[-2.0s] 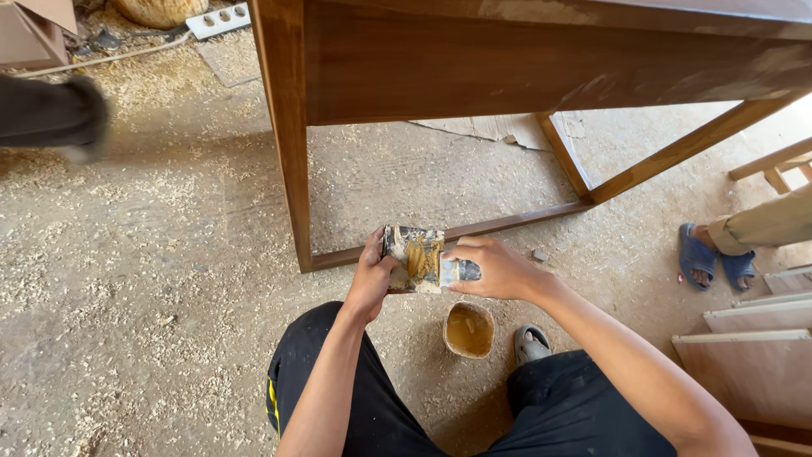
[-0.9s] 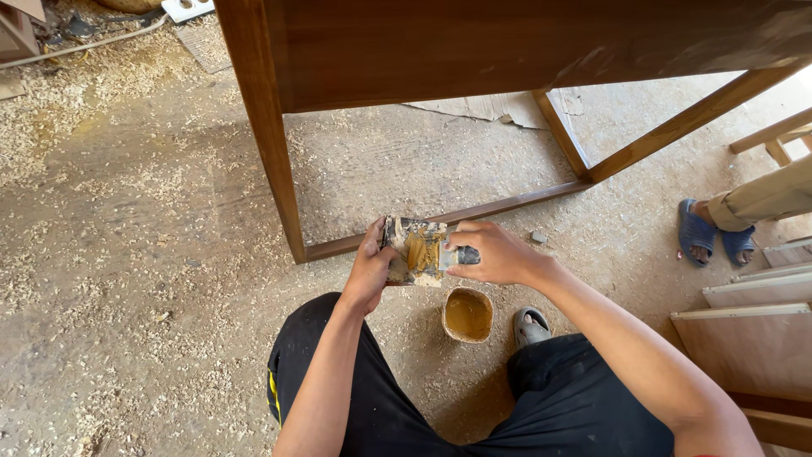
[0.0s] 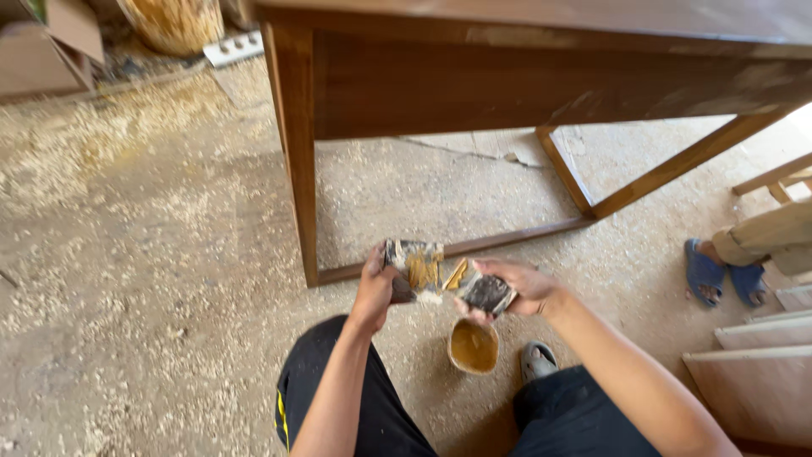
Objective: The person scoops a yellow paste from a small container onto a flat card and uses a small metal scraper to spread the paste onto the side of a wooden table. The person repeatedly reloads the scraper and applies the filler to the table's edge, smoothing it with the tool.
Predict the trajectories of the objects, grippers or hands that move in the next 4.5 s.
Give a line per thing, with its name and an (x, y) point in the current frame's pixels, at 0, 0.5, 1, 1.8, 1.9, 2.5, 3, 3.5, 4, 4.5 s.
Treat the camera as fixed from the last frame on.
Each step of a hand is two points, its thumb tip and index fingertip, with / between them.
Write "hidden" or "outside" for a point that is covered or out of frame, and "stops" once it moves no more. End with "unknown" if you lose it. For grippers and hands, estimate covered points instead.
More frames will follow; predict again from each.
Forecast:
flat square card smeared with yellow paste: (415, 270) (411, 272) (392, 268) (399, 271) (401, 271) (407, 271) (407, 271) (407, 271) (388, 269) (391, 270)
small metal scraper: (481, 288) (479, 124) (455, 84) (462, 100) (463, 87) (458, 89) (472, 65) (460, 83) (418, 75) (425, 62)
right hand: (472, 260)/(450, 285) (466, 135)/(474, 115) (422, 69)/(466, 64) (429, 87)/(472, 75) (430, 81)/(473, 67) (428, 82)/(463, 66) (437, 57)/(479, 38) (427, 76)/(463, 59) (382, 58)/(417, 52) (386, 48)/(427, 34)

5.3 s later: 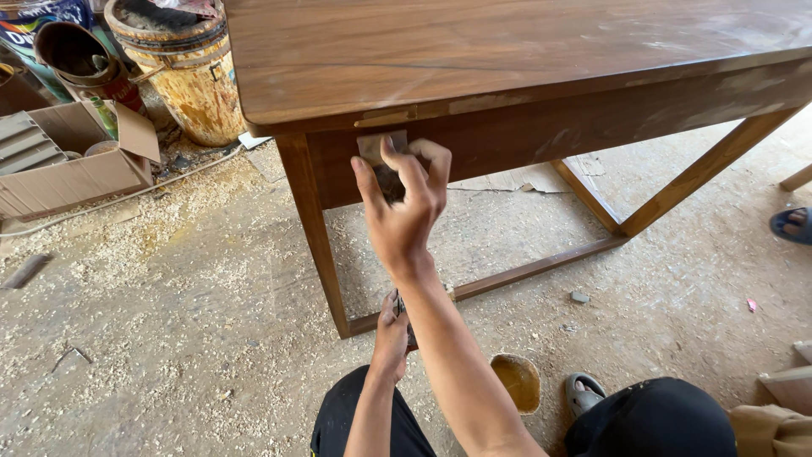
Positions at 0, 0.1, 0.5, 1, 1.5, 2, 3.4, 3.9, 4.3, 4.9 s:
flat square card smeared with yellow paste: (405, 315) (409, 320) (404, 320) (410, 314) (431, 307) (438, 307) (443, 301) (443, 298) (433, 310) (431, 313)
small metal scraper: (384, 164) (389, 171) (381, 154) (393, 157) (350, 158) (347, 152) (361, 156) (345, 152) (337, 167) (344, 167)
left hand: (410, 311)/(399, 289) (409, 313)/(399, 288) (410, 313)/(401, 291) (409, 317)/(396, 288) (408, 302)/(414, 294) (414, 302)/(419, 292) (411, 305)/(402, 287) (410, 305)/(399, 283) (404, 302)/(412, 293) (406, 305)/(410, 294)
right hand: (353, 160)/(378, 151) (356, 168)/(382, 158) (350, 151)/(378, 136) (366, 155)/(391, 146) (320, 151)/(347, 139) (316, 150)/(346, 138) (330, 154)/(360, 133) (314, 155)/(342, 132) (304, 165)/(331, 147) (308, 165)/(333, 154)

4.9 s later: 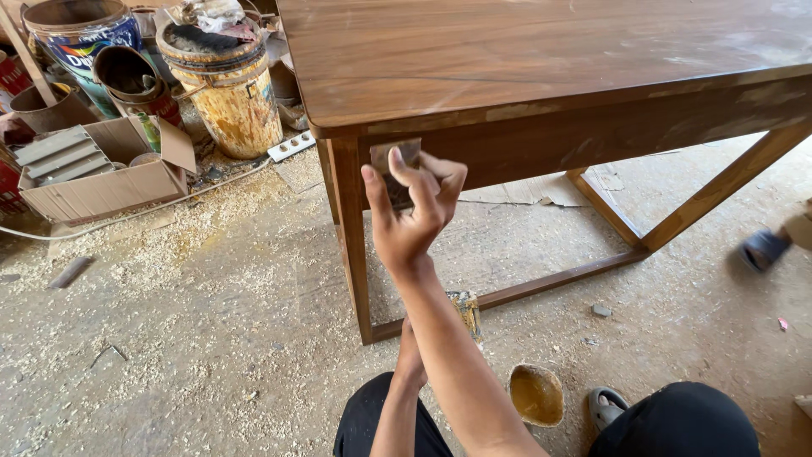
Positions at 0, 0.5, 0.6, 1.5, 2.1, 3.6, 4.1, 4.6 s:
small metal scraper: (396, 171) (403, 169) (394, 164) (364, 159) (365, 164) (367, 174) (360, 169) (366, 158)
left hand: (436, 309)/(439, 300) (433, 309)/(434, 298) (432, 309)/(435, 299) (432, 308)/(435, 298) (431, 311)/(427, 294) (429, 301)/(433, 289) stops
right hand: (364, 169)/(387, 160) (376, 171)/(399, 159) (364, 164)/(388, 154) (333, 161)/(354, 151) (331, 161)/(355, 151) (337, 171)/(359, 159) (329, 169)/(354, 155) (334, 157)/(356, 150)

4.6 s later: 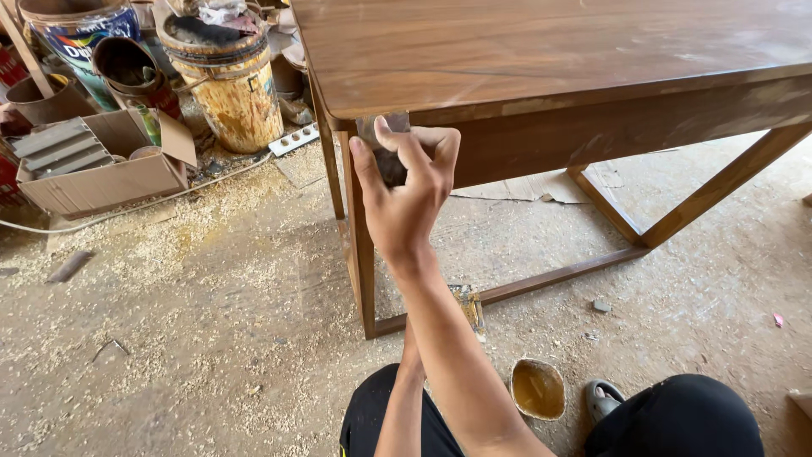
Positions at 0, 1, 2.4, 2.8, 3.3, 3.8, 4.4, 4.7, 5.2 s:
flat square card smeared with yellow paste: (466, 311) (450, 315) (456, 313) (494, 316) (536, 318) (543, 325) (559, 324) (553, 312) (543, 308)
small metal scraper: (384, 147) (387, 86) (540, 200) (575, 333) (586, 328) (595, 328) (610, 325) (606, 315) (593, 311)
left hand: (440, 296)/(437, 279) (434, 309)/(420, 280) (441, 309)/(429, 282) (479, 320)/(471, 289) (521, 316)/(486, 282) (398, 158)/(376, 105) (394, 152)/(376, 81) (507, 167)/(559, 106) (458, 149)/(488, 100)
right hand: (353, 146)/(375, 139) (385, 118)/(362, 100) (554, 180)/(511, 193) (552, 334)/(565, 319) (562, 334)/(573, 307) (574, 342)/(579, 322) (597, 343)/(594, 321) (588, 325)/(588, 310) (576, 321)/(578, 306)

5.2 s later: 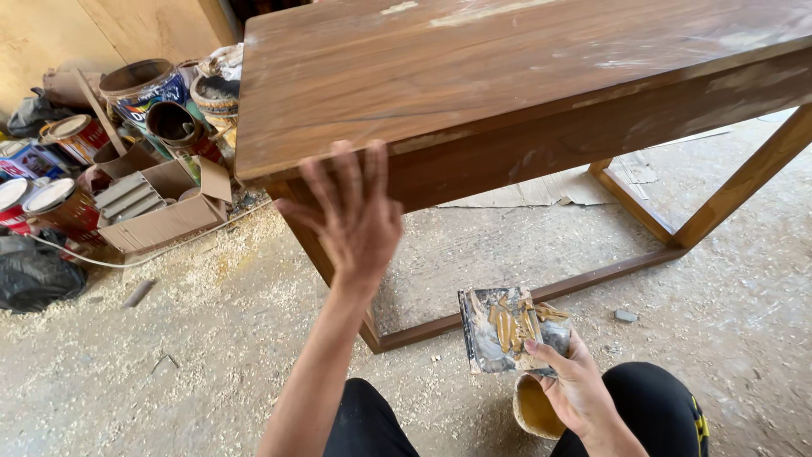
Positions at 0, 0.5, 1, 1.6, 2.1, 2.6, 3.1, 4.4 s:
flat square card smeared with yellow paste: (501, 330) (514, 336) (529, 349) (594, 372) (718, 394) (625, 338) (550, 326) (518, 285)
small metal scraper: (553, 333) (567, 338) (586, 355) (658, 397) outside (701, 352) (607, 329) (584, 118)
left hand: (374, 184)/(366, 144) (308, 201)/(289, 170) (283, 206)/(273, 170) (280, 220)/(234, 203) (429, 181)/(415, 135) (539, 313)/(551, 302) (525, 334)/(535, 324) (501, 289)/(506, 280)
right hand: (531, 344)/(541, 327) (546, 351)/(548, 333) (565, 365)/(570, 339) (633, 403)/(641, 383) (771, 444)/(788, 415) (663, 362)/(676, 322) (612, 320)/(611, 313) (559, 123)/(589, 102)

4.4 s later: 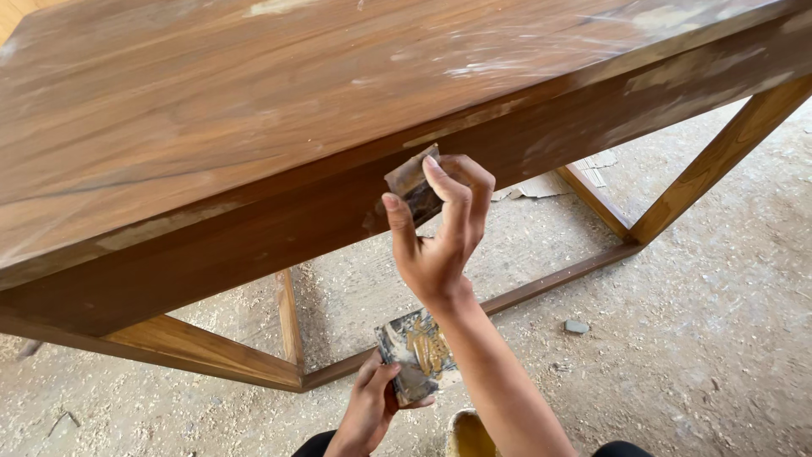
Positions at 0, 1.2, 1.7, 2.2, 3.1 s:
flat square card smeared with yellow paste: (417, 354) (388, 345) (391, 338) (391, 336) (385, 335)
small metal scraper: (419, 184) (397, 190) (395, 184) (391, 186) (352, 185)
left hand: (394, 364)/(406, 346) (362, 356)/(376, 333) (366, 349)/(379, 325) stops
right hand: (384, 193)/(424, 161) (368, 194)/(395, 167) (370, 190)/(398, 163) (361, 197)/(393, 166) (326, 190)/(354, 164)

